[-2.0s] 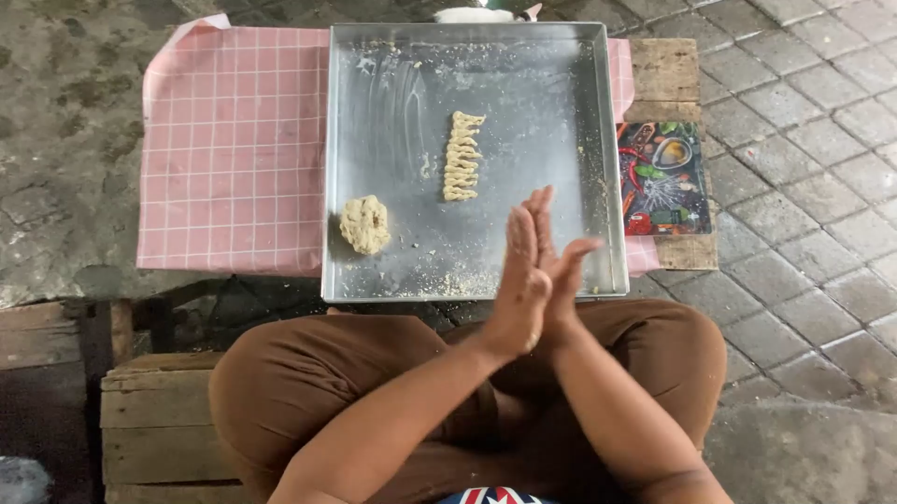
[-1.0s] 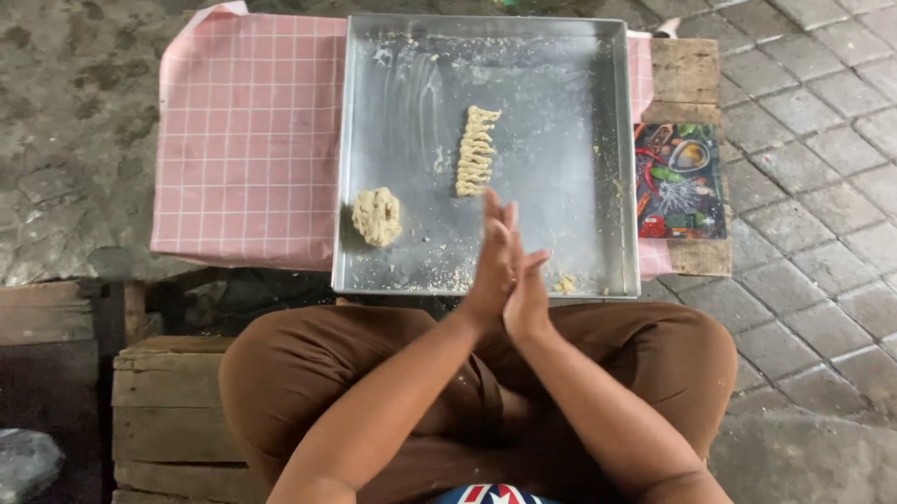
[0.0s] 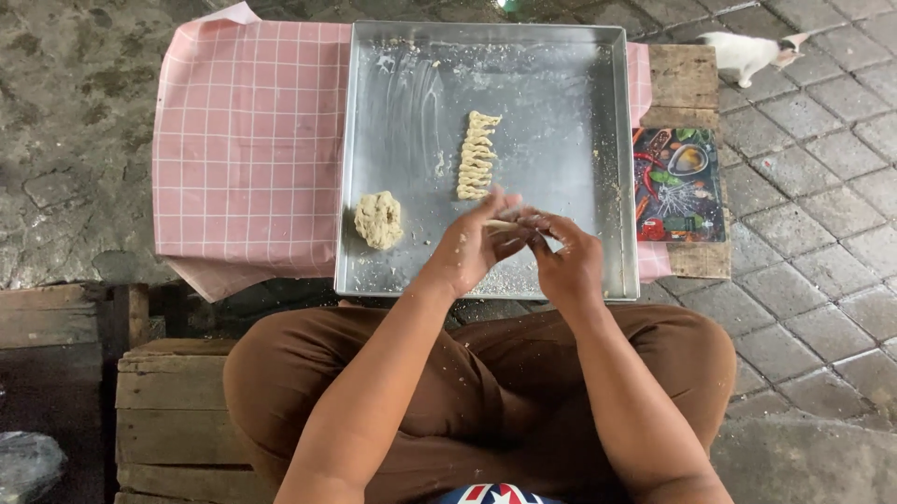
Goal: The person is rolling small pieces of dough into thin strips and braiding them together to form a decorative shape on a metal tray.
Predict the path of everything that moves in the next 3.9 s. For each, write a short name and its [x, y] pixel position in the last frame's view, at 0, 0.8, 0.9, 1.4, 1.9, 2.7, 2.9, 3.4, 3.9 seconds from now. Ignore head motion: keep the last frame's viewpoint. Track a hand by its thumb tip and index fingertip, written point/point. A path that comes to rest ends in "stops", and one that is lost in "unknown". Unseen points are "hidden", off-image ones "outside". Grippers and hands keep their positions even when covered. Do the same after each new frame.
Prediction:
left hand: [497, 184]/[522, 197] [505, 224]/[505, 216] [502, 226]/[502, 219] [478, 235]/[484, 230] [509, 259]/[509, 235] [495, 257]/[496, 223] [495, 251]/[495, 218] [487, 239]/[477, 200] [418, 215]/[390, 163]
right hand: [528, 231]/[528, 223] [533, 226]/[535, 219] [522, 230]/[526, 218] [516, 231]/[513, 230] [525, 231]/[520, 230] [514, 260]/[512, 220] [511, 253]/[512, 214] [502, 241]/[509, 213] [503, 160]/[525, 139]

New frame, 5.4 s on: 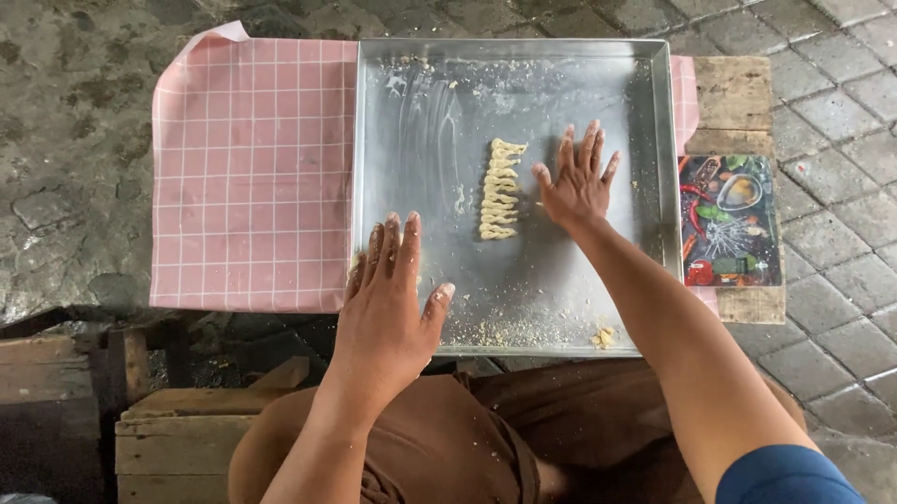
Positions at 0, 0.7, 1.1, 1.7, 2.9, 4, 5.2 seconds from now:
left hand: [448, 286]/[412, 218] [446, 292]/[410, 222] [450, 291]/[415, 222] [452, 294]/[417, 220] [453, 297]/[420, 225] [458, 307]/[428, 231] [456, 306]/[428, 233]
right hand: [535, 160]/[569, 129] [522, 182]/[554, 150] [505, 274]/[540, 224] [503, 286]/[536, 234] [517, 207]/[546, 170] [501, 270]/[535, 227] [488, 281]/[523, 232]

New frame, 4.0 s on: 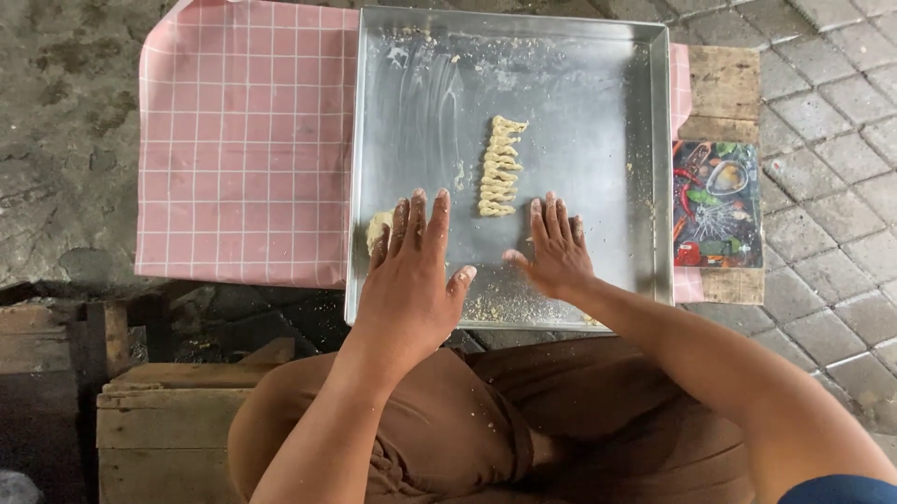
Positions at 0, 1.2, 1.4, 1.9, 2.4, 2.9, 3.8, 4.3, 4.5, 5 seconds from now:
thin dough strip: hidden hidden [537, 233] [561, 223] [529, 253] hidden hidden hidden hidden [519, 261]
left hand: [466, 272]/[439, 197] [465, 272]/[438, 199] [459, 267]/[430, 195] [469, 272]/[441, 205] [498, 194]/[495, 166] [649, 298]/[586, 207] [660, 346]/[615, 241] [644, 349]/[615, 247] [601, 292]/[586, 222] [466, 202]/[527, 184]
right hand: [500, 247]/[533, 206] [487, 258]/[521, 211] [525, 208]/[540, 187] [546, 220]/[557, 210] [526, 250]/[519, 237] [655, 293]/[584, 205] [548, 354]/[554, 237] [639, 320]/[564, 228] [611, 332]/[554, 241] [590, 271]/[606, 211]

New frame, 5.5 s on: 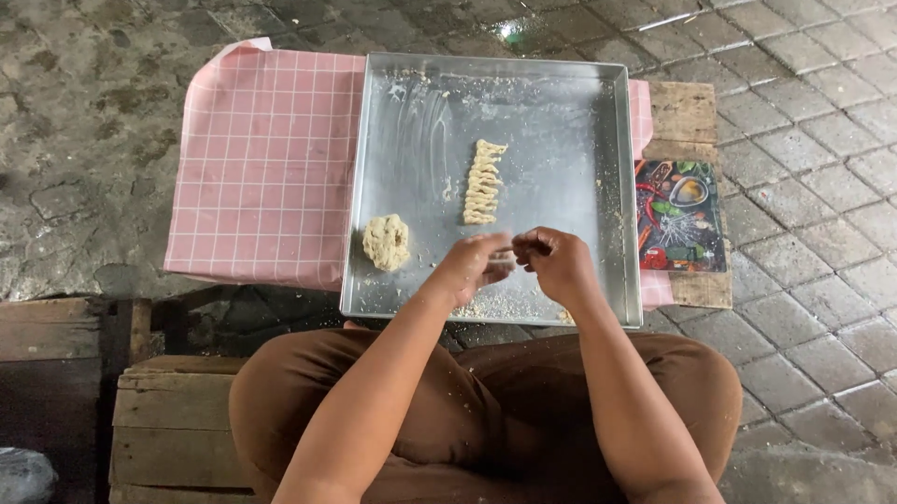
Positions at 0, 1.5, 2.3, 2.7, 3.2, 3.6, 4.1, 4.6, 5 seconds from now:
thin dough strip: [509, 252] [486, 254] [491, 252] [493, 251] [489, 248] [486, 246] [492, 245] [497, 244] [501, 242]
left hand: [509, 236]/[508, 240] [482, 294]/[475, 258] [482, 279]/[484, 243] [475, 290]/[481, 254] [485, 290]/[485, 252] [468, 282]/[473, 247] [490, 268]/[489, 238] [490, 284]/[485, 248] [485, 276]/[481, 241]
right hand: [528, 252]/[516, 246] [497, 292]/[500, 254] [498, 271]/[496, 234] [496, 279]/[502, 244] [496, 279]/[498, 246] [499, 290]/[501, 252] [497, 283]/[501, 248] [497, 282]/[510, 248] [507, 272]/[520, 237]

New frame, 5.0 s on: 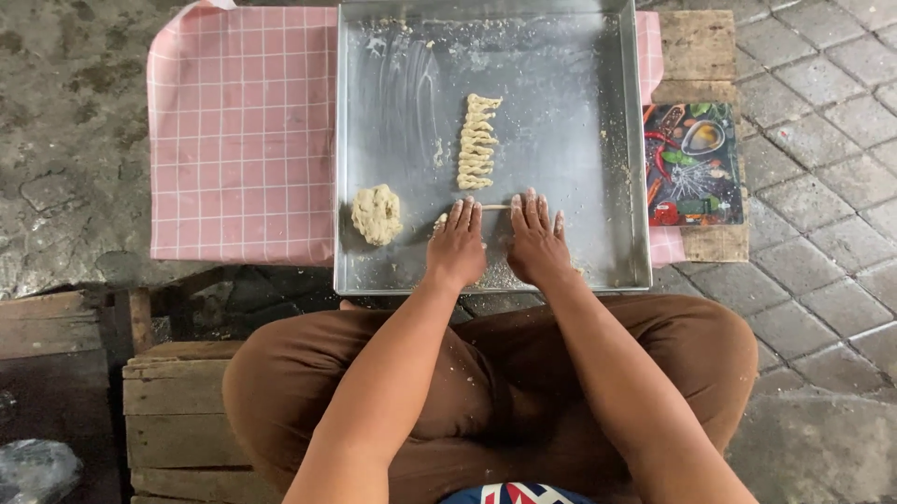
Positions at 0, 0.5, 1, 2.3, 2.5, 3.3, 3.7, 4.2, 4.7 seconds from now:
thin dough strip: [496, 207] [497, 208] hidden [479, 203] [478, 203] [484, 207] [485, 210] [488, 211] [492, 211]
left hand: [482, 245]/[475, 208] [487, 245]/[476, 207] [481, 252]/[480, 209] [469, 236]/[464, 199] [461, 228]/[452, 198] [472, 254]/[476, 213] [465, 248]/[470, 210] [482, 245]/[488, 202] [479, 251]/[480, 209]
right hand: [504, 239]/[517, 200] [497, 230]/[521, 199] [497, 245]/[494, 203] [485, 240]/[493, 202] [492, 240]/[502, 202] [490, 242]/[493, 203] [489, 244]/[496, 208] [493, 251]/[498, 213] [500, 248]/[504, 206]

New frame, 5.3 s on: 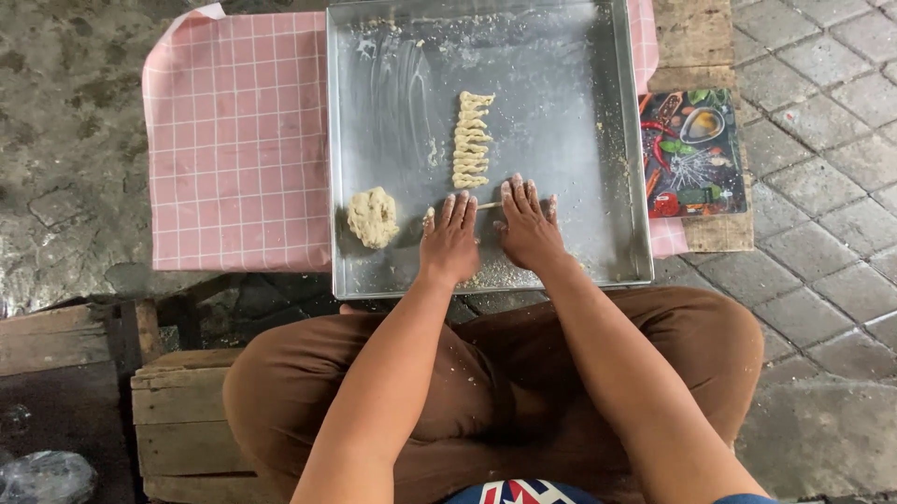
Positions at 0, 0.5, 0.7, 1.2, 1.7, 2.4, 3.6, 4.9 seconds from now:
left hand: [476, 240]/[471, 202] [490, 247]/[484, 205] [486, 244]/[477, 205] [475, 254]/[475, 209] [474, 248]/[475, 207] [470, 257]/[472, 218] [469, 242]/[456, 202] [472, 212]/[471, 208]
right hand: [497, 225]/[506, 187] [502, 240]/[509, 198] [502, 239]/[512, 197] [487, 241]/[484, 202] [491, 243]/[488, 202] [489, 246]/[496, 212] [495, 248]/[505, 213] [495, 209]/[497, 207]

